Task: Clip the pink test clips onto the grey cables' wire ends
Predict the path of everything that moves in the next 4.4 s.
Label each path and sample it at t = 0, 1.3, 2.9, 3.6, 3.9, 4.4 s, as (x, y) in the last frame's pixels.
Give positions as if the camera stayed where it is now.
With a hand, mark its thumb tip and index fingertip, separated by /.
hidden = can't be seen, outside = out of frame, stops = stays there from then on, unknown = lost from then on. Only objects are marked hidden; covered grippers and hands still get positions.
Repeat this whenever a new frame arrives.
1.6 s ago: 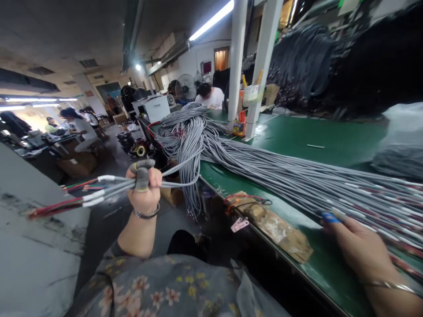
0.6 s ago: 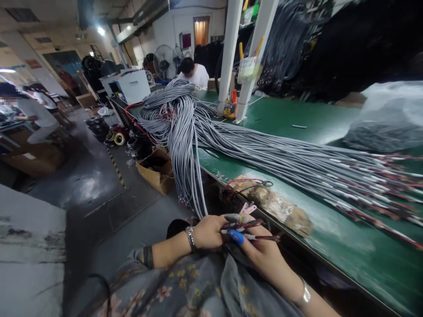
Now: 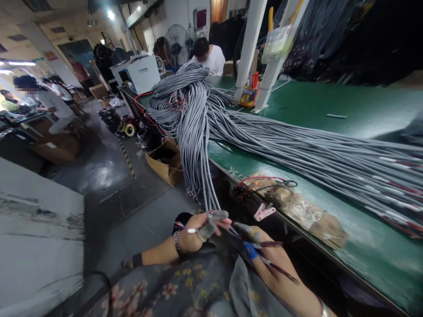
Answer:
small bunch of grey cables: (213, 207) (214, 211) (210, 218) (216, 206) (217, 204) (220, 210)
left hand: (213, 224)/(228, 221) (243, 264)/(246, 211) (247, 243)/(243, 246) (241, 215)/(233, 223) (242, 212)/(233, 220) (251, 227)/(236, 231)
right hand: (245, 244)/(233, 233) (237, 237)/(229, 236) (246, 233)/(251, 238) (245, 224)/(244, 231) (248, 227)/(247, 232) (249, 224)/(245, 226)

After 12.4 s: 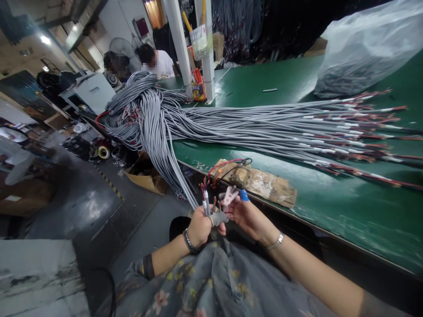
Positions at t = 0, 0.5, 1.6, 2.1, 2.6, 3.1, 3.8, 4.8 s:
left hand: (229, 211)/(222, 223) (232, 218)/(223, 228) (227, 209)/(224, 219) (223, 212)/(219, 222) (226, 215)/(219, 223) (220, 207)/(218, 216) (220, 210)/(218, 219) (224, 214)/(223, 228)
right hand: (240, 190)/(224, 200) (223, 215)/(227, 218) (236, 191)/(221, 197) (241, 194)/(225, 202) (222, 211)/(226, 217) (238, 191)/(225, 200) (241, 195)/(225, 200) (221, 214)/(224, 218)

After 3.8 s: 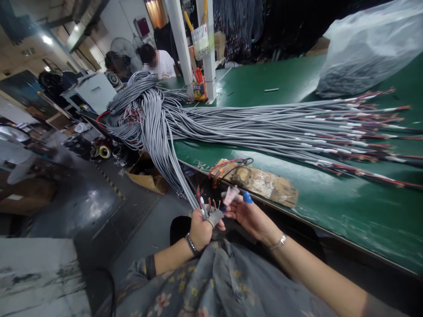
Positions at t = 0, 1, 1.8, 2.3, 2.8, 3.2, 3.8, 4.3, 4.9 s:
left hand: (221, 209)/(219, 218) (225, 214)/(224, 228) (224, 216)/(222, 230) (216, 210)/(219, 222) (223, 215)/(221, 229) (218, 211)/(219, 224) (224, 212)/(225, 221) stops
right hand: (243, 194)/(226, 199) (222, 214)/(225, 217) (216, 212)/(219, 215) (220, 211)/(222, 216) (214, 210)/(219, 216) (217, 208)/(223, 215) (238, 192)/(229, 200) (239, 190)/(229, 201) (240, 187)/(225, 194)

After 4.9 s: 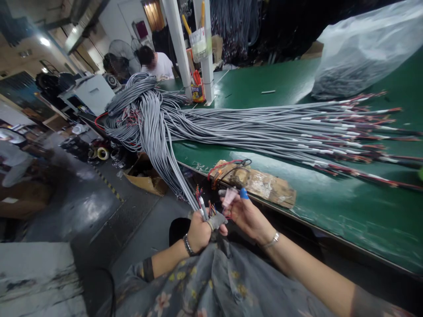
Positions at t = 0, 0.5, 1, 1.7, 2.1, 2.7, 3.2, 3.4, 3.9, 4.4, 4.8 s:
left hand: (224, 213)/(225, 223) (224, 208)/(223, 219) (221, 212)/(221, 221) (220, 208)/(222, 216) (220, 210)/(222, 219) (230, 226)/(223, 237) (223, 216)/(221, 230) (225, 218)/(222, 234) (215, 209)/(216, 221) (224, 210)/(222, 219) (228, 209)/(224, 216)
right hand: (239, 189)/(224, 195) (234, 190)/(223, 195) (237, 190)/(226, 196) (236, 191)/(220, 198) (236, 190)/(222, 195) (220, 217)/(225, 220) (226, 219)/(225, 217) (219, 216)/(223, 218) (215, 210)/(219, 215) (233, 192)/(228, 202) (238, 189)/(227, 201)

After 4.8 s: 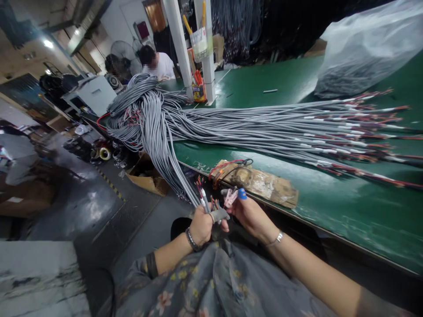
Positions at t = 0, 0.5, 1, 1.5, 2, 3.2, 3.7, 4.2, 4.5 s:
small bunch of grey cables: (203, 205) (201, 208) (201, 207) (202, 205) (200, 209) (201, 206) (205, 206) (198, 210) (195, 218)
left hand: (229, 209)/(225, 216) (226, 213)/(223, 221) (226, 206)/(225, 214) (227, 206)/(225, 216) (223, 211)/(224, 222) (225, 208)/(224, 214) (230, 210)/(228, 217) (217, 210)/(223, 214) (229, 224)/(226, 228)
right hand: (240, 189)/(228, 201) (241, 186)/(227, 197) (236, 193)/(229, 200) (235, 191)/(225, 194) (228, 210)/(226, 214) (237, 194)/(229, 204) (235, 190)/(224, 195) (238, 200)/(231, 206) (224, 221)/(224, 219)

